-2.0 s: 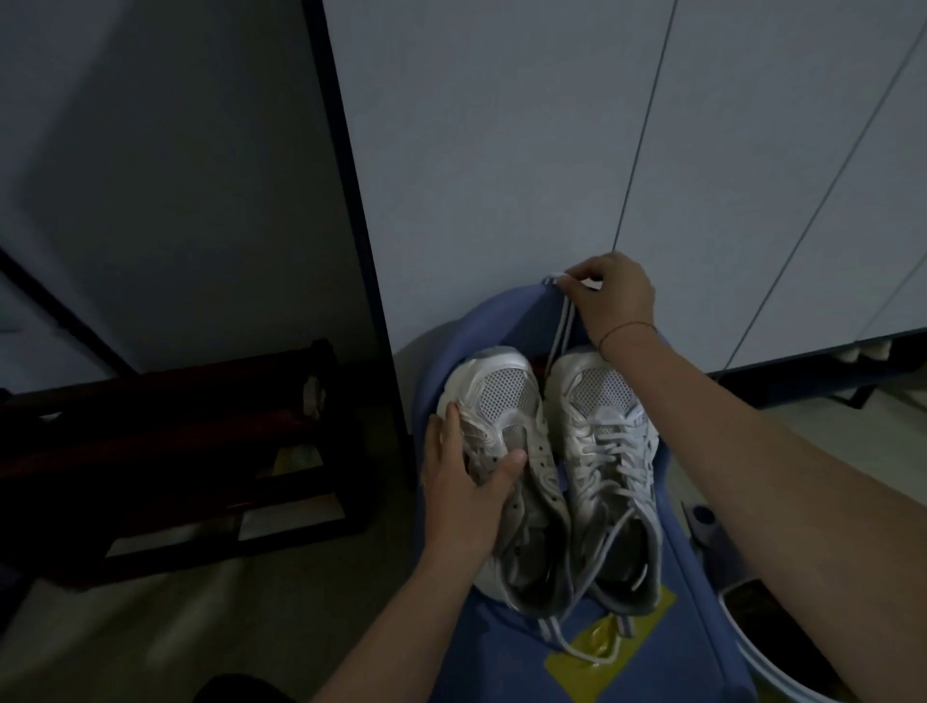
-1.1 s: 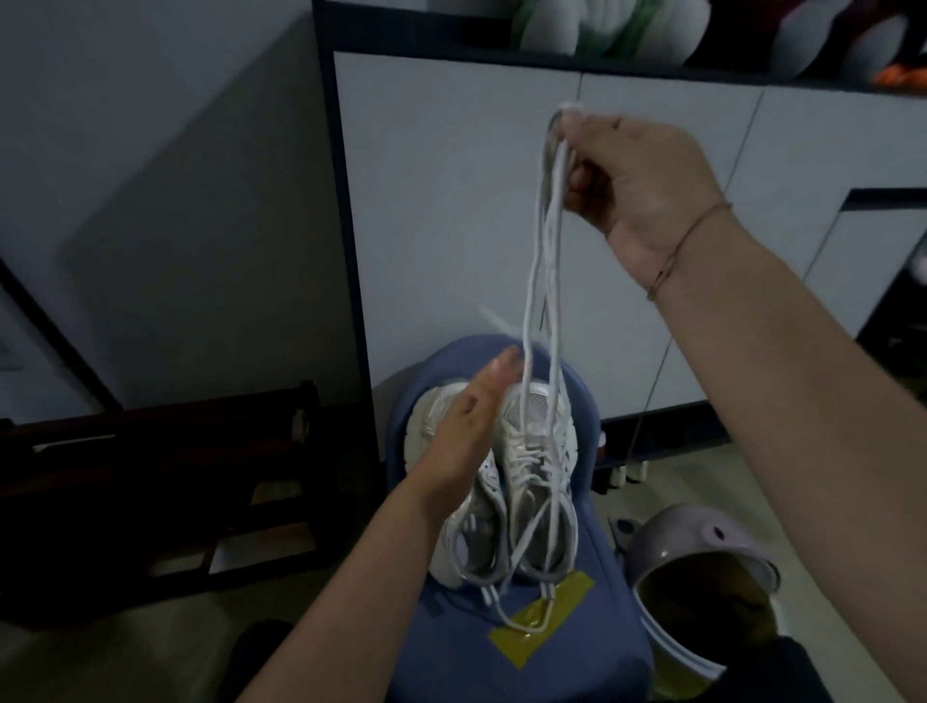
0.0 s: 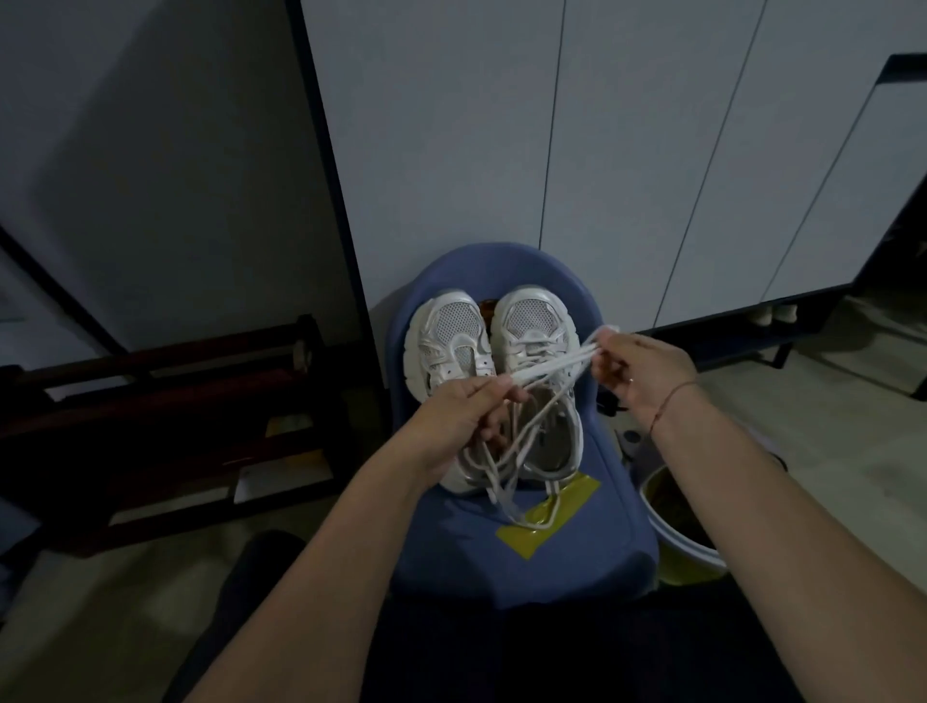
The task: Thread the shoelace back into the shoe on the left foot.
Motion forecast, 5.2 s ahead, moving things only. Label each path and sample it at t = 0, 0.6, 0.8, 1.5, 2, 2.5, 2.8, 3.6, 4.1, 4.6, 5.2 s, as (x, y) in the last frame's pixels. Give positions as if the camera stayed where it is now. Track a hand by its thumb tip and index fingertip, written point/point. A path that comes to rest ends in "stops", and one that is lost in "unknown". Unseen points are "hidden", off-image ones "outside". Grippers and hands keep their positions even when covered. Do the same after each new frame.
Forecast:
white shoelace: (539, 374) (519, 383) (520, 389) (526, 424) (530, 434) (532, 438) (530, 444) (525, 447) (523, 451) (524, 453) (520, 446)
left hand: (507, 377)/(524, 403) (482, 378)/(492, 408) (466, 373)/(478, 399) (476, 396)/(479, 419) (483, 345)/(492, 343) (465, 345)/(477, 357) (461, 341)/(479, 361) (481, 365)/(478, 358) (485, 364)/(484, 355) (472, 360)/(488, 362) (479, 347)/(489, 351)
right hand: (596, 334)/(593, 342) (547, 370)/(553, 395) (574, 386)/(590, 411) (534, 359)/(533, 376) (508, 338)/(507, 342) (503, 331)/(503, 338) (498, 333)/(495, 341) (498, 336)/(497, 343) (493, 337)/(491, 346) (499, 338)/(498, 343) (489, 362)/(484, 344)

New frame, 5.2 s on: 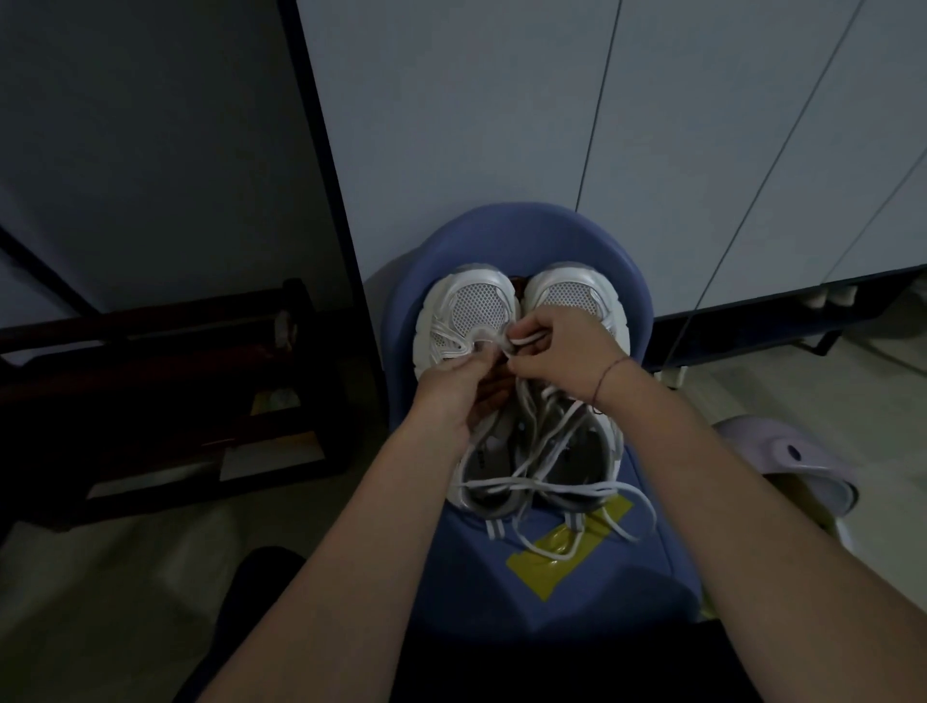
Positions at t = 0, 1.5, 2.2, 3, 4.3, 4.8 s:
white shoelace: (545, 471) (546, 473) (532, 472) (524, 442) (523, 470) (512, 483)
left hand: (499, 342)/(512, 349) (513, 357)/(513, 376) (497, 377)/(500, 403) (527, 526)/(512, 536) (520, 503)/(516, 521) (498, 390)/(497, 421)
right hand: (510, 361)/(505, 337) (516, 354)/(516, 326) (516, 353)/(515, 325) (515, 349)/(517, 322) (513, 345)/(515, 325) (509, 351)/(512, 335)

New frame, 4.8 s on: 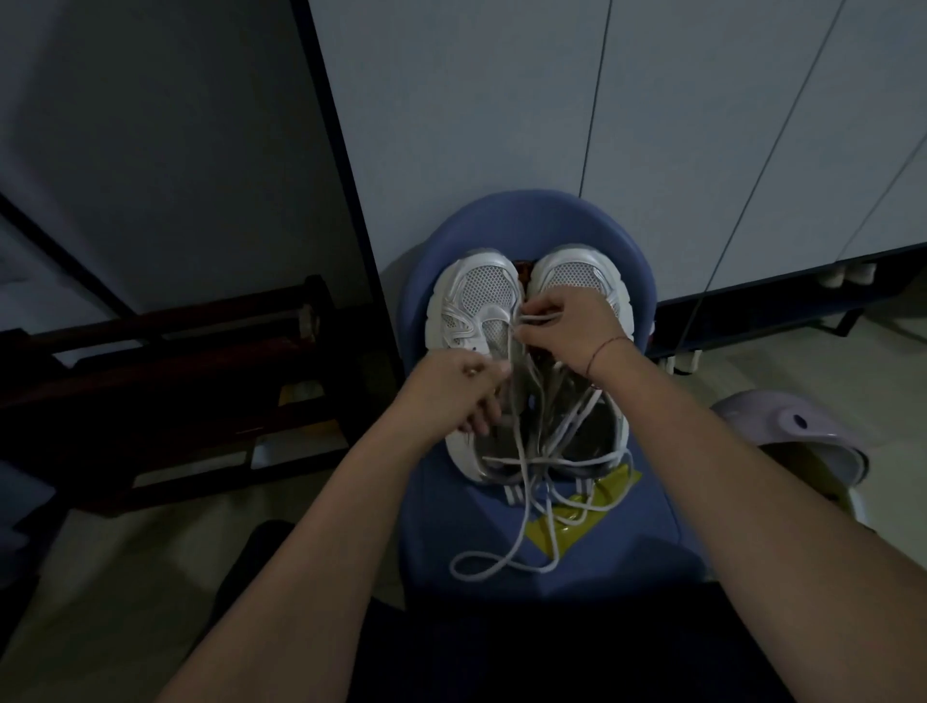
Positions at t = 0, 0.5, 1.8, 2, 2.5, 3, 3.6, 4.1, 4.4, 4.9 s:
white shoelace: (521, 449) (532, 455) (515, 423) (512, 423) stops
left hand: (506, 363)/(506, 391) (587, 314)/(611, 325) (503, 327)/(531, 356) (502, 327)/(529, 353) (505, 328)/(522, 357) (452, 318)/(472, 320) (452, 319)/(448, 312) (448, 309)/(453, 309) (465, 319)/(464, 320) (498, 336)/(469, 352)
right hand: (516, 328)/(519, 314) (584, 289)/(576, 316) (639, 262)/(633, 263) (577, 287)/(564, 297) (512, 331)/(542, 349) (513, 304)/(487, 316) (489, 337)/(472, 339) (490, 336)/(470, 331) (488, 332)/(469, 329) (504, 334)/(480, 330)

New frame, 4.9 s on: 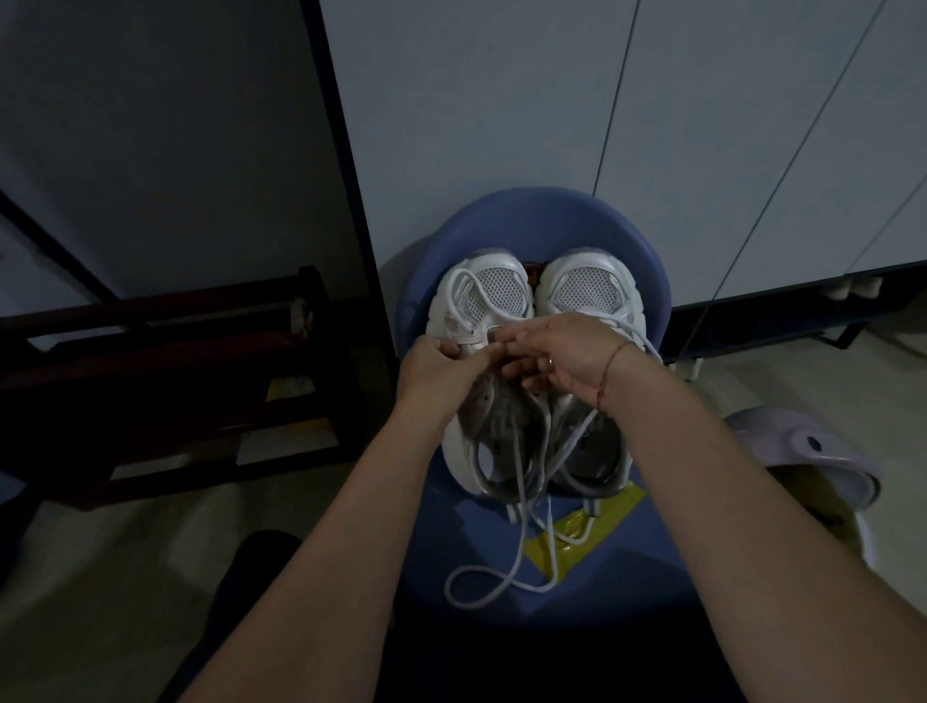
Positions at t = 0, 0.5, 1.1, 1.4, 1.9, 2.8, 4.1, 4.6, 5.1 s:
left hand: (505, 343)/(473, 359) (462, 347)/(467, 371) (462, 346)/(470, 351) (469, 344)/(452, 305) (470, 341)/(466, 301) (469, 341)/(461, 309) (471, 324)/(466, 327) (503, 372)/(471, 333) (467, 353)/(459, 325)
right hand: (511, 342)/(487, 337) (498, 343)/(482, 345) (479, 340)/(470, 346) (488, 339)/(472, 337) (484, 335)/(471, 332) (489, 337)/(472, 340) (490, 342)/(476, 332) (478, 345)/(476, 341) (479, 345)/(473, 355)

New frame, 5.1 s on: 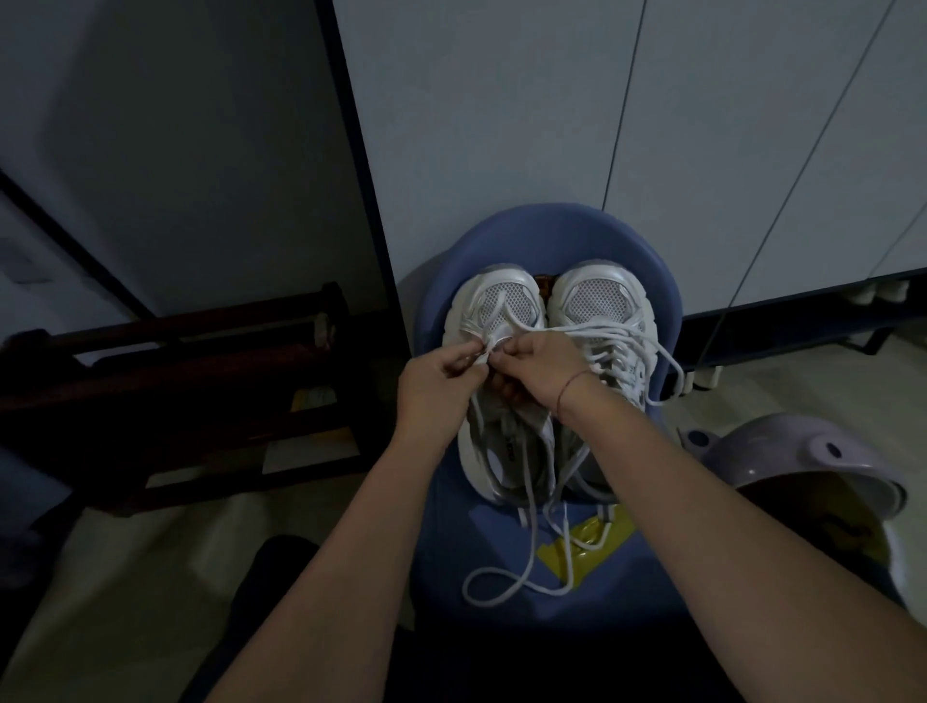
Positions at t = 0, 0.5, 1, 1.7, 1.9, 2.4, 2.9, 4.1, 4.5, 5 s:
white shoelace: (521, 438) (511, 445) (520, 452) (509, 450) (511, 450) (524, 466) (510, 469) (586, 454) (545, 466) (556, 498)
left hand: (481, 364)/(473, 337) (482, 352)/(474, 335) (484, 353)/(474, 337) (484, 349)/(476, 337) (485, 350)/(477, 336) (483, 350)/(477, 336) (484, 349)/(476, 336) (541, 346)/(591, 411) (493, 373)/(520, 395) (509, 349)/(502, 377)
right hand: (493, 356)/(487, 366) (546, 528)/(550, 547) (511, 379)/(500, 369) (525, 549)/(544, 558) (533, 576)/(548, 594) (499, 382)/(494, 357) (495, 401)/(503, 415) (588, 385)/(566, 397) (556, 492)/(569, 518) (563, 516)/(574, 552)

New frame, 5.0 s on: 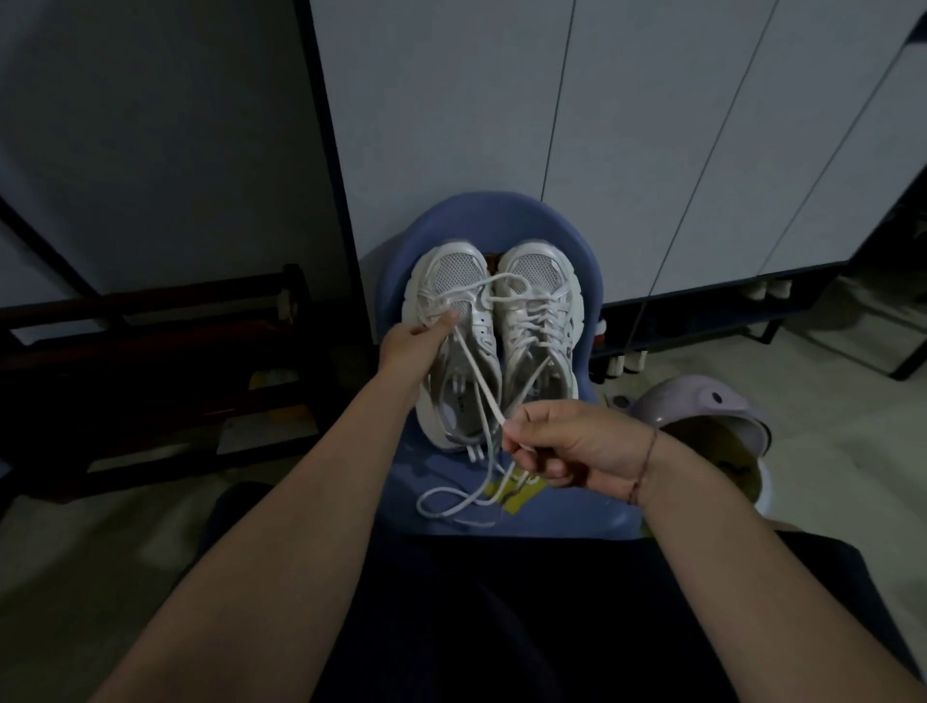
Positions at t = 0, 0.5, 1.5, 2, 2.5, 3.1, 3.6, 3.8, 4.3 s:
white shoelace: (495, 410) (516, 421) (517, 362) (486, 384) (475, 403) (486, 385) (492, 420) (503, 402) (513, 398)
left hand: (461, 308)/(455, 336) (467, 311)/(445, 330) (501, 275)/(532, 280) (463, 297)/(496, 305) (481, 363)/(501, 392) (439, 251)/(459, 265) (433, 252)/(458, 261) (425, 295)/(444, 308) (505, 363)/(497, 376)
right hand: (501, 426)/(508, 448) (559, 501)/(578, 524) (507, 379)/(494, 357) (491, 400)/(497, 439) (478, 324)/(455, 342) (486, 391)/(477, 407) (495, 433)/(484, 459) (508, 423)/(497, 432) (504, 431)/(495, 417)

